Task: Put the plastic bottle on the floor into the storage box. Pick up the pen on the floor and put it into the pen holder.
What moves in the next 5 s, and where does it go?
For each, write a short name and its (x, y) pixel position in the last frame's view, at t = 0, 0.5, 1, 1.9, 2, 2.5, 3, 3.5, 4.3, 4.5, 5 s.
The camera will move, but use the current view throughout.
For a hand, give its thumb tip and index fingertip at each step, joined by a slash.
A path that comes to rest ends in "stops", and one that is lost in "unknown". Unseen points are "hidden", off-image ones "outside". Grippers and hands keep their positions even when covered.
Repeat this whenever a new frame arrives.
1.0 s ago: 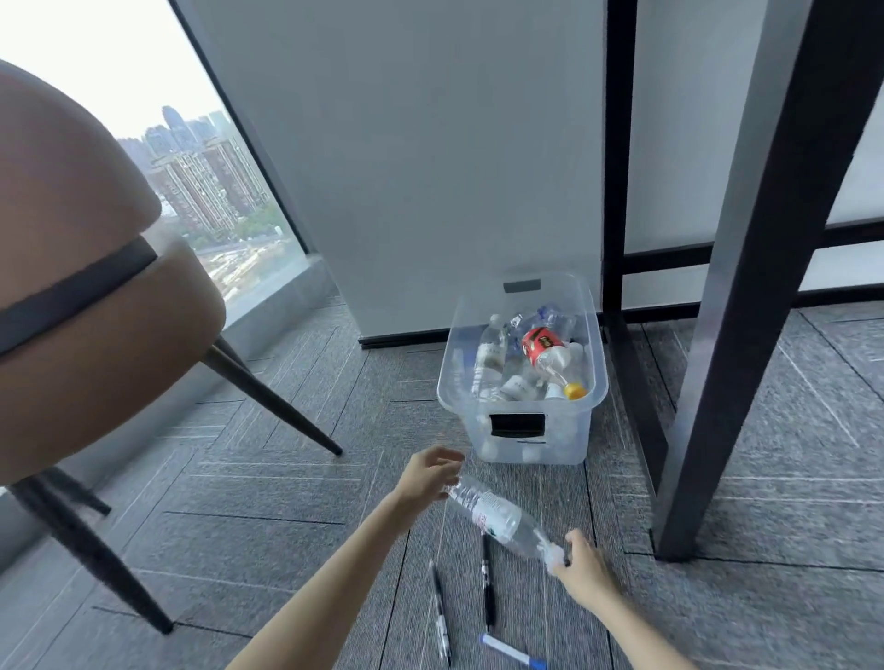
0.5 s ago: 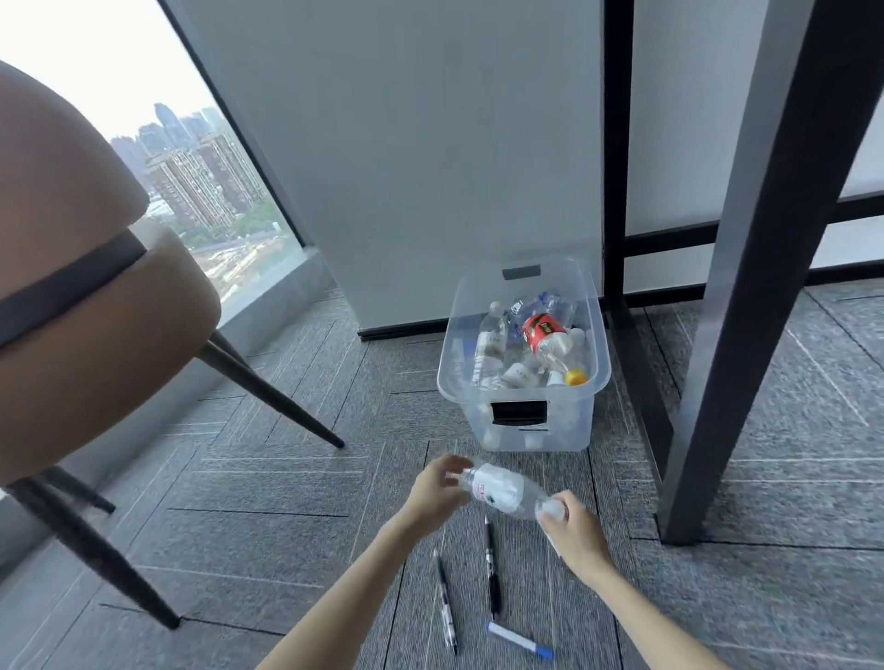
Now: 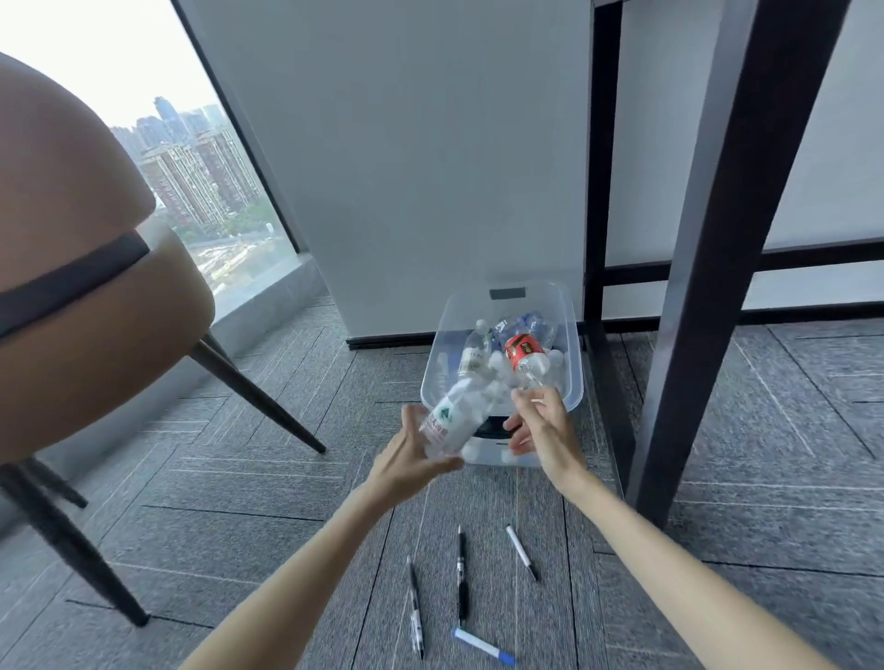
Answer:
clear plastic bottle with white label: (461, 410) (479, 364) stops
gray and white pen: (414, 608) (414, 608) (414, 608) (417, 594) (420, 591) (457, 610) (454, 564) (456, 563) hidden hidden hidden
black pen with silver band: (461, 573) (461, 573) (461, 573) (461, 573) (461, 573) (461, 573) (462, 573) (467, 575) (393, 536) (414, 641) outside
white marker with blue cap: (483, 645) (483, 645) (483, 645) (483, 645) (483, 645) (488, 645) (460, 554) (466, 560) (348, 393) hidden outside
white marker with black cap: (521, 551) (521, 551) (521, 551) (534, 588) (534, 588) (548, 558) (548, 556) (556, 574) (679, 643) outside outside
left hand: (470, 468)/(433, 415) (473, 323)/(442, 316) (416, 506)/(408, 503) (405, 613)/(403, 577) (408, 603)/(408, 579) (485, 646)/(485, 614) (458, 558)/(458, 562) (469, 563)/(461, 575) (424, 509)/(395, 543) (462, 582)/(417, 643) outside
right hand: (514, 389)/(517, 401) (544, 402)/(547, 414) (524, 515)/(521, 521) (555, 590)/(538, 564) (555, 594)/(539, 568) (549, 572)/(544, 574) (547, 572)/(545, 571) (555, 590)/(553, 588) outside outside outside

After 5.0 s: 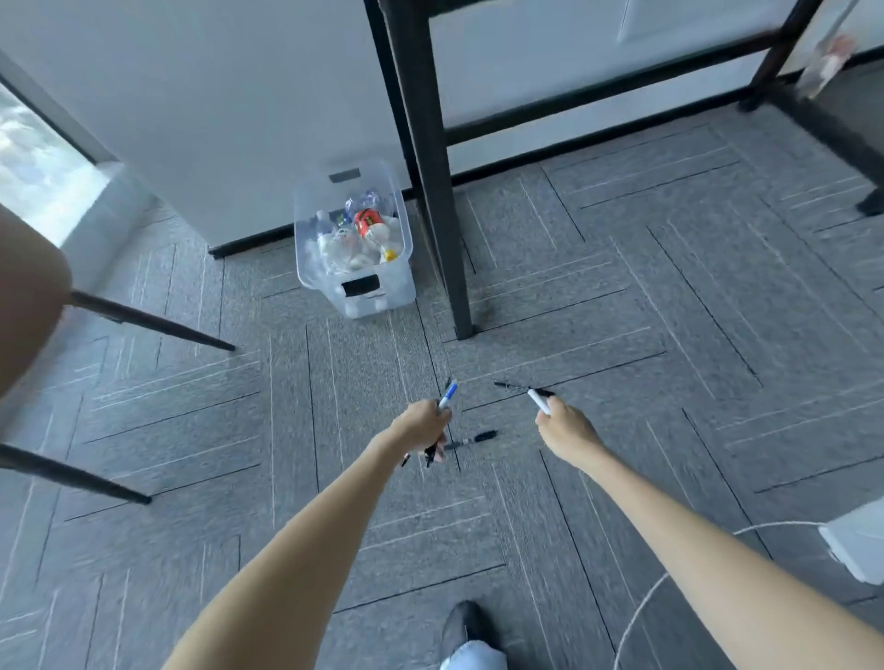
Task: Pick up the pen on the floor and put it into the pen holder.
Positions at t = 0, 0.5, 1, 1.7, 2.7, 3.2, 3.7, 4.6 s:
white marker with blue cap: (445, 401) (468, 419) (468, 440) (472, 432) outside outside outside outside
white marker with black cap: (541, 403) (530, 396) (528, 401) (543, 413) outside outside outside outside
clear pen with black grip: (471, 441) (471, 441) (478, 438) (469, 453) outside outside outside hidden
slim black pen: (525, 388) (525, 388) (527, 394) (542, 409) outside outside outside outside
left hand: (449, 410)/(443, 425) (477, 433)/(466, 421) (468, 441)/(465, 427) (476, 441)/(471, 450) outside outside outside outside
right hand: (545, 411)/(546, 416) (532, 416)/(537, 396) (538, 413)/(540, 396) (539, 417)/(550, 437) outside outside outside outside

